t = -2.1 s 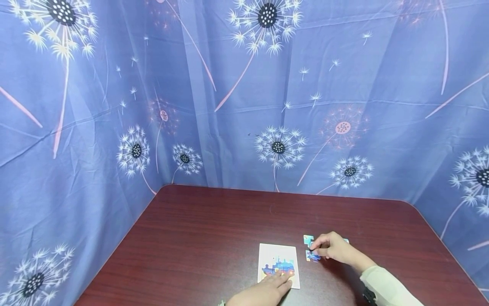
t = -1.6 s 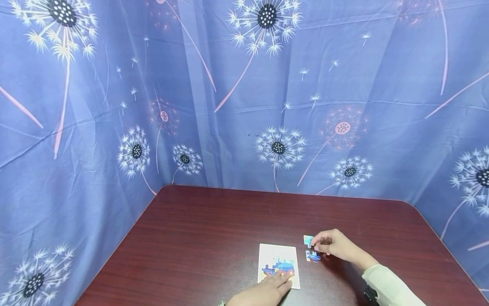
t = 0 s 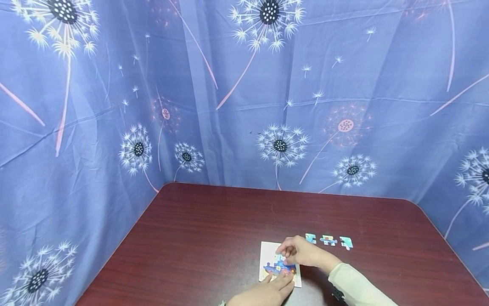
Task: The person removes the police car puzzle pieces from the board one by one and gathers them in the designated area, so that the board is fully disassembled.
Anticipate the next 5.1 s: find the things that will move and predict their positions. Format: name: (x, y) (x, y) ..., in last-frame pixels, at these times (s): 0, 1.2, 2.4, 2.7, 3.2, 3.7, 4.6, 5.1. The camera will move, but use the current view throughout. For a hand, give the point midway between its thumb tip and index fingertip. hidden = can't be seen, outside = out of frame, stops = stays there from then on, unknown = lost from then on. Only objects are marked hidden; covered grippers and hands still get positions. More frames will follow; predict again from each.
blue and white puzzle piece: (280, 263) (279, 263) (283, 258) (292, 253) (308, 251) (324, 252) (335, 257) (332, 257)
right hand: (283, 260) (284, 258) (288, 248) (296, 244) (313, 242) (328, 245) (337, 251) (335, 251)

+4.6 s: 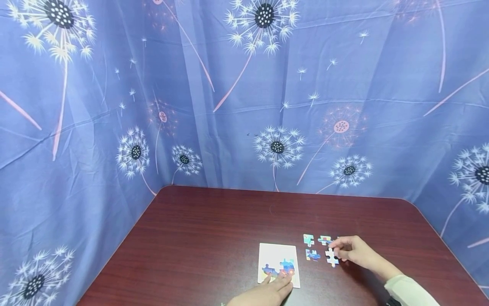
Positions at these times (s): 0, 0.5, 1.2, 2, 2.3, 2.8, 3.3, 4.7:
right hand: (334, 251) (333, 251) (333, 251) (328, 244) (315, 239) (295, 250) (291, 260) (291, 261)

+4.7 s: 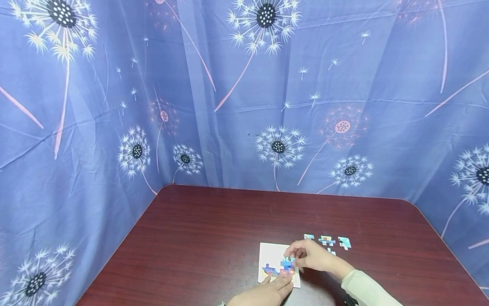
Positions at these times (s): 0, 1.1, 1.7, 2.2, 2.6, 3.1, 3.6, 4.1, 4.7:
light blue puzzle piece: (287, 263) (308, 252) (330, 251) (347, 255) stops
right hand: (292, 261) (311, 247) (333, 246) (350, 251) (353, 253) (352, 254) (352, 255) (352, 249) (328, 236)

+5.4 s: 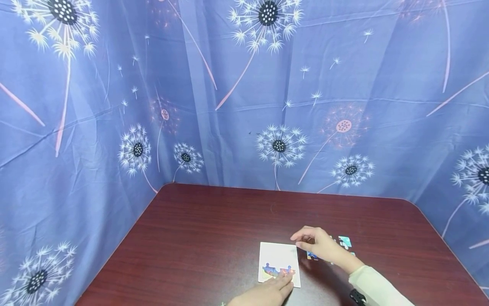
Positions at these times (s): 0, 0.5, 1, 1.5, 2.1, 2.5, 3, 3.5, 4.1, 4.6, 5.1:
blue and yellow corner puzzle piece: (269, 270) (269, 270) (269, 270) (269, 270) (270, 270) (269, 270) (276, 259) (291, 253) (310, 258) (314, 268) (315, 271)
right hand: (297, 242) (277, 254) (273, 266) (272, 268) (272, 266) (271, 265) (279, 253) (294, 246) (314, 252) (318, 262) (319, 265)

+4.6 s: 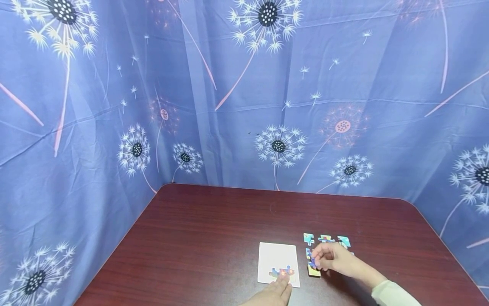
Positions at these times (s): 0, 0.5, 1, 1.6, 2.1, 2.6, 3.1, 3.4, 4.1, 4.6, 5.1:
right hand: (318, 262) (318, 265) (317, 265) (316, 263) (303, 258) (287, 258) (282, 267) (280, 270) (279, 271) (281, 269) (282, 265)

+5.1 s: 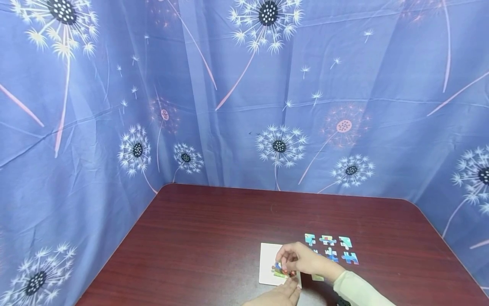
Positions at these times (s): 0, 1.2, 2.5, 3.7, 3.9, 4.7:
blue, red and yellow puzzle piece: (280, 269) (308, 256) (336, 274) (338, 276) (338, 276) hidden
left hand: (304, 302) (305, 303) (304, 303) (304, 300) (295, 289) unknown
right hand: (283, 266) (311, 251) (339, 270) (333, 265) (326, 262) (296, 267)

